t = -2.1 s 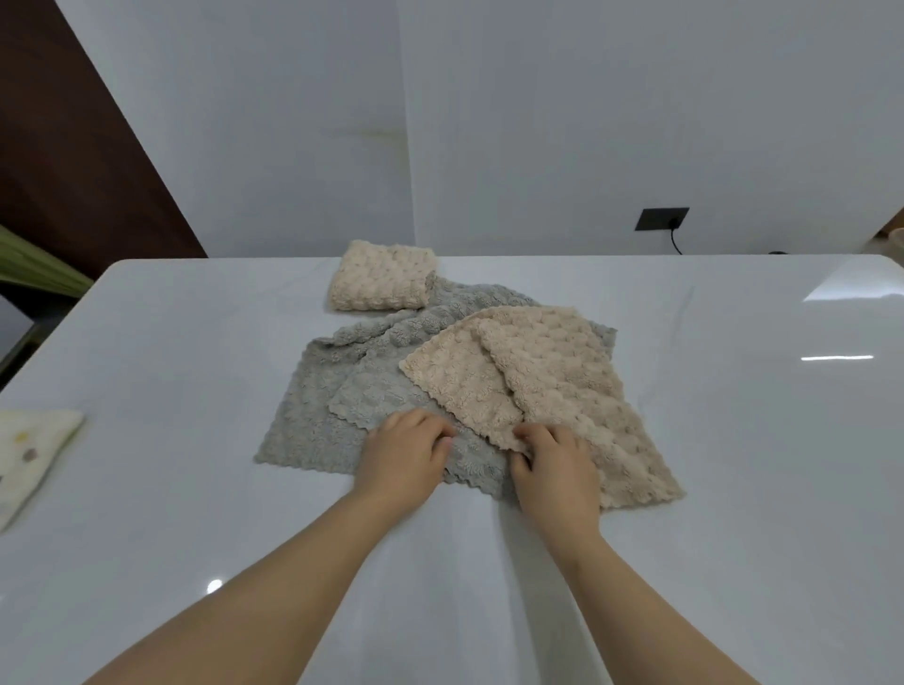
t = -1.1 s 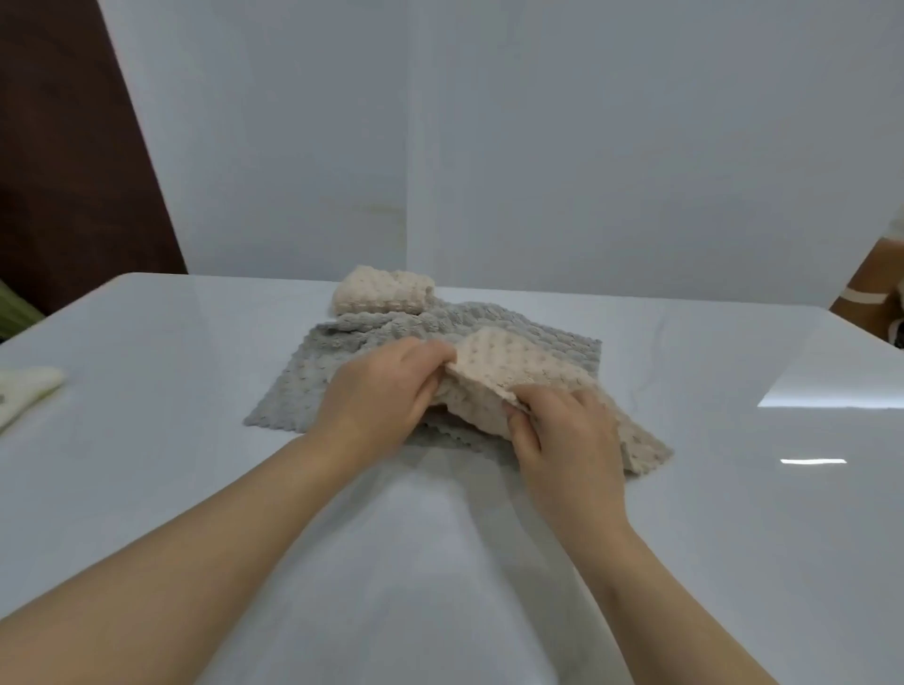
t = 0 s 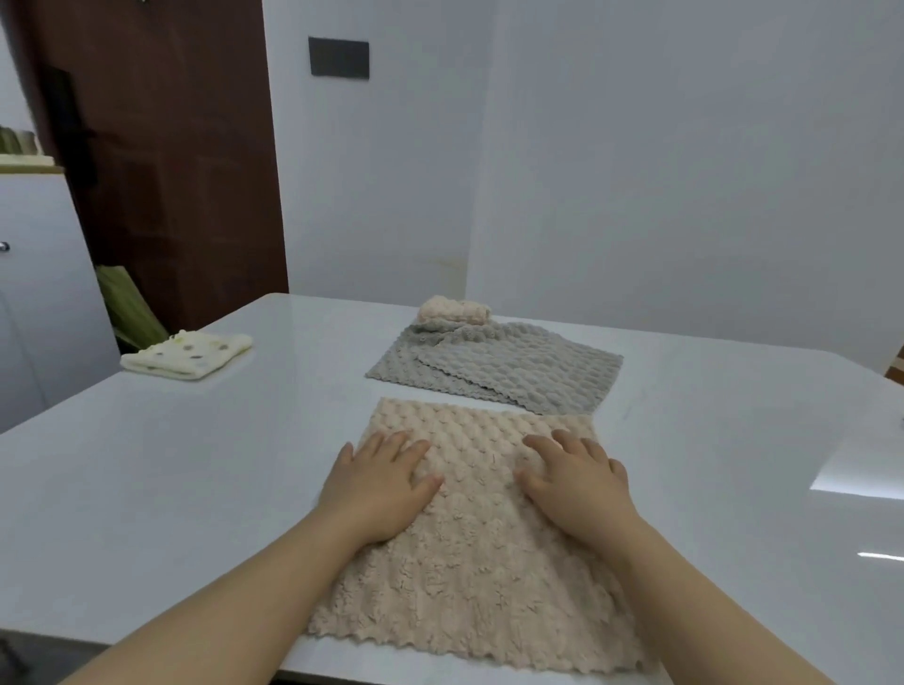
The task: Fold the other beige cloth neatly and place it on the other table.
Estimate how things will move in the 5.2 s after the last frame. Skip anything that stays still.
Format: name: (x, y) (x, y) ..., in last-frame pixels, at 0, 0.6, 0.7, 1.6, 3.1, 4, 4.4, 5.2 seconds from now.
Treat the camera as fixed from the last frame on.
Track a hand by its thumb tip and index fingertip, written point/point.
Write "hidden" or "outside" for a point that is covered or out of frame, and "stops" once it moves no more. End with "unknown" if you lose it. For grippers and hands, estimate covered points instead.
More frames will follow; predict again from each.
beige textured cloth: (477, 516) (441, 511) (439, 504) (428, 461) (425, 447) (406, 518) (410, 475) (416, 466)
left hand: (437, 468)/(426, 430) (360, 409)/(341, 411) (361, 409)/(357, 417) (343, 375)/(355, 374) (296, 484)/(314, 484) (262, 496)/(267, 499) (296, 414)/(294, 419) (314, 404)/(314, 393)
right hand: (518, 458)/(519, 430) (548, 427)/(552, 414) (544, 425)/(542, 412) (518, 390)/(509, 382) (547, 489)/(534, 489) (553, 520)/(549, 540) (522, 428)/(517, 431) (496, 415)/(498, 416)

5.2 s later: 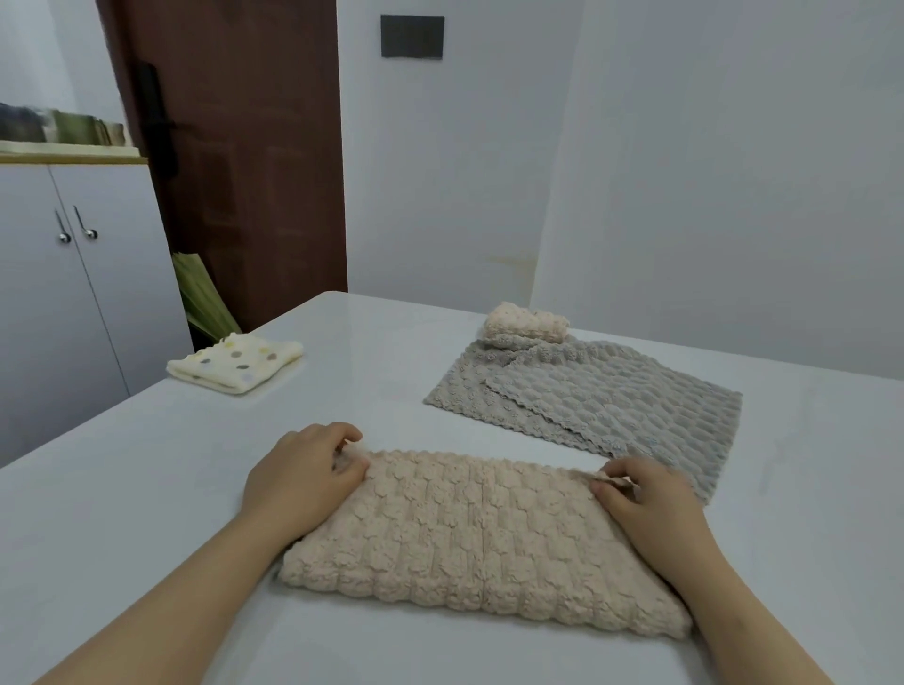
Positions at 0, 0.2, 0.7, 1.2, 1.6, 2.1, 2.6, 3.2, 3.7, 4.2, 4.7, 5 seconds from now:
beige textured cloth: (483, 534) (482, 536) (479, 536) (480, 530) (494, 517) (501, 510) (513, 518) (528, 513) (525, 514) (503, 514) (430, 519) (436, 510)
left hand: (363, 443)/(364, 426) (365, 442)/(369, 448) (359, 438)/(361, 443) (359, 436)/(353, 447) (366, 437)/(359, 433) (380, 437)/(369, 414) (528, 513)/(523, 456) (561, 521)/(533, 454) (557, 508)/(529, 442) (457, 535)/(470, 466) (379, 437)/(395, 404) (397, 448)/(408, 459)
right hand: (589, 477)/(591, 479) (584, 476)/(582, 473) (581, 473)/(591, 476) (596, 463)/(603, 471) (611, 456)/(627, 459) (645, 479)/(628, 462) (621, 497)/(648, 434) (653, 491)/(671, 488) (657, 491)/(676, 515) (627, 452)/(640, 469) (410, 423)/(415, 463) (461, 417)/(452, 449)

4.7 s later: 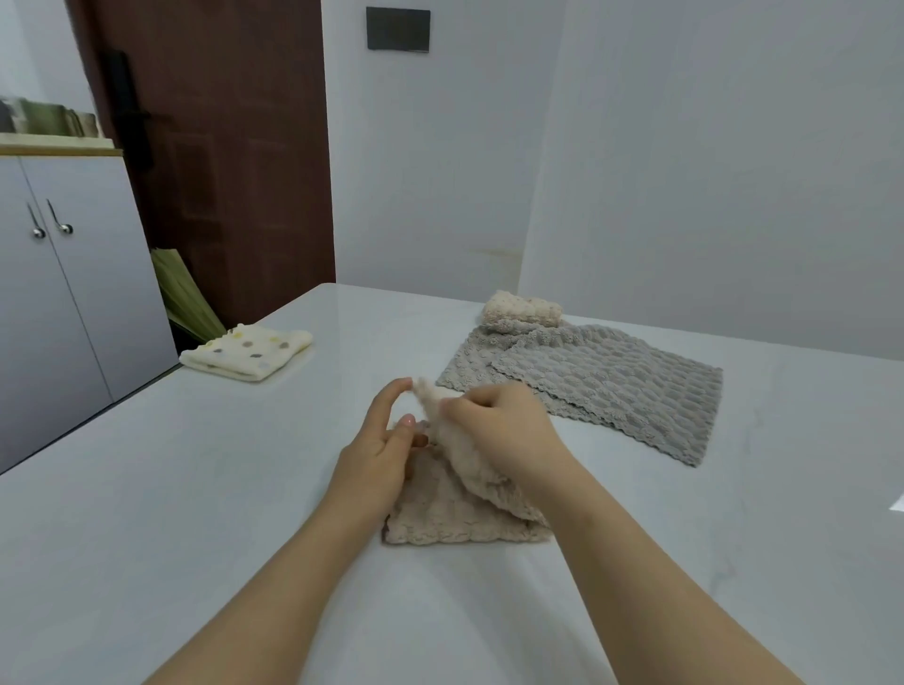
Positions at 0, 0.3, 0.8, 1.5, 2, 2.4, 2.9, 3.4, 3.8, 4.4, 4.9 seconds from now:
beige textured cloth: (463, 480) (467, 474) (459, 471) (465, 477) (469, 471) (475, 469) (498, 457) (511, 465) (406, 463) outside outside
left hand: (410, 410)/(425, 379) (426, 420)/(438, 430) (415, 409)/(408, 375) (458, 467)/(448, 423) (459, 471)/(393, 416) (467, 471)/(409, 468) (464, 438)/(449, 438) (480, 476)/(444, 452) (365, 472)/(353, 456) outside outside
right hand: (443, 395)/(447, 431) (487, 388)/(478, 419) (485, 422)/(482, 409) (480, 457)/(478, 426) (494, 458)/(529, 458) (499, 457)/(531, 462) (532, 455)/(541, 460) (546, 458)/(550, 454) (442, 458)/(442, 457) outside outside

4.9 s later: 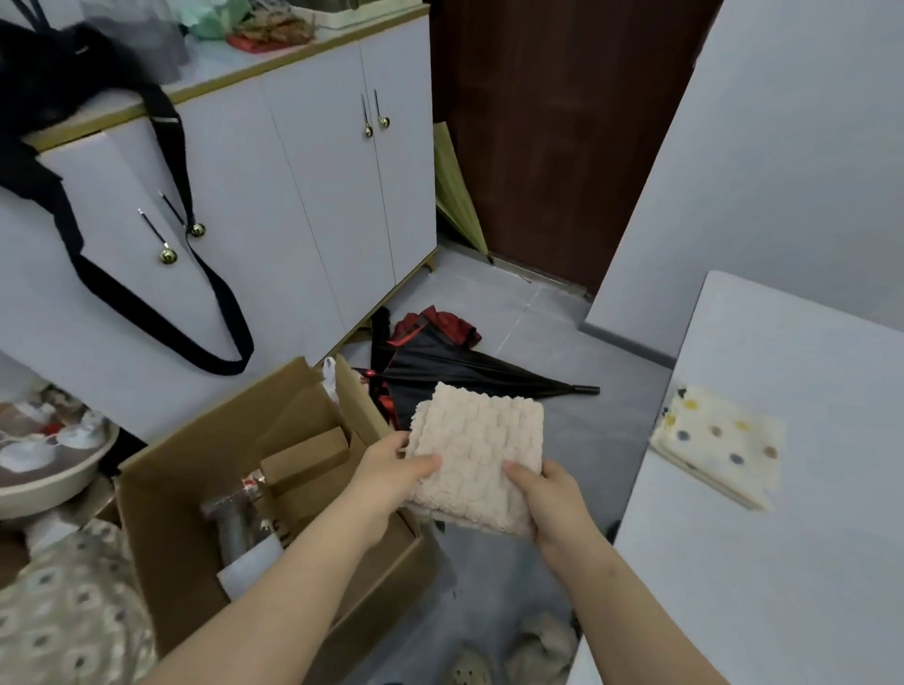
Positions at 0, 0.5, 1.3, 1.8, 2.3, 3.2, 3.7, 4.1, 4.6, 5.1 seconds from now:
beige textured cloth: (476, 456) (520, 397) (657, 299) (712, 220) (808, 221) outside outside outside outside outside
left hand: (439, 452)/(437, 440) (492, 374)/(494, 364) (637, 272)/(642, 262) (702, 191)/(708, 180) (802, 193)/(812, 184) outside outside outside outside outside
right hand: (501, 463)/(500, 458) (542, 404)/(548, 402) (677, 302)/(679, 305) (727, 220)/(728, 222) (826, 218)/(824, 220) outside outside outside outside outside

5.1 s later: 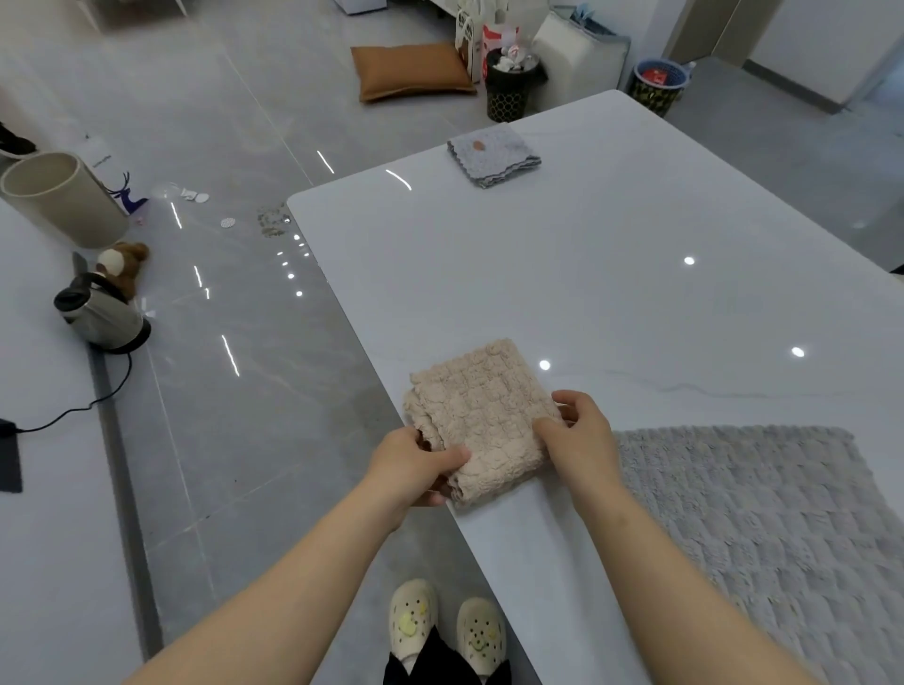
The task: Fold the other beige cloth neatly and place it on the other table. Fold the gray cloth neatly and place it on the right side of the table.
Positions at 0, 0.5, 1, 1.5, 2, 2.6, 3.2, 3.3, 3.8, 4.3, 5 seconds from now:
left hand: (471, 450)/(451, 450) (441, 433)/(417, 437) (508, 505)/(509, 508) outside outside unknown
right hand: (539, 418)/(546, 388) (557, 428)/(560, 395) (589, 509)/(586, 480) outside outside outside outside outside outside outside outside

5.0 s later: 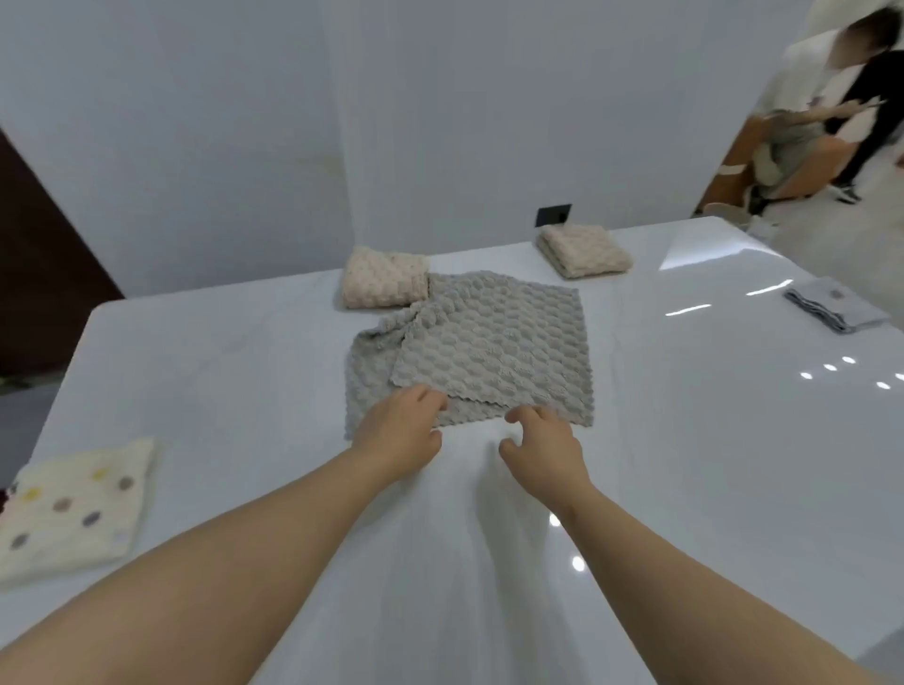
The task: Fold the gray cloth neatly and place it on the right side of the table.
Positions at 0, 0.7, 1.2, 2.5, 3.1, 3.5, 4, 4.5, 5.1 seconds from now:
gray textured cloth: (497, 339) (495, 343) (516, 382) (541, 533) (541, 537) (525, 555) (509, 600) (497, 571) (480, 539)
left hand: (437, 420)/(445, 397) (466, 399)/(458, 387) (485, 438)/(482, 437) (534, 663)/(531, 645) (551, 669)/(548, 666) (553, 614)/(537, 599) (518, 610)/(507, 616) (466, 572)/(463, 547) (468, 538)/(449, 507)
right hand: (508, 436)/(506, 407) (541, 412)/(532, 402) (549, 466)/(550, 430) (610, 631)/(653, 661) (616, 617)/(659, 651) (645, 568)/(629, 555) (631, 552)/(619, 550) (620, 507)/(611, 505) (591, 525)/(576, 521)

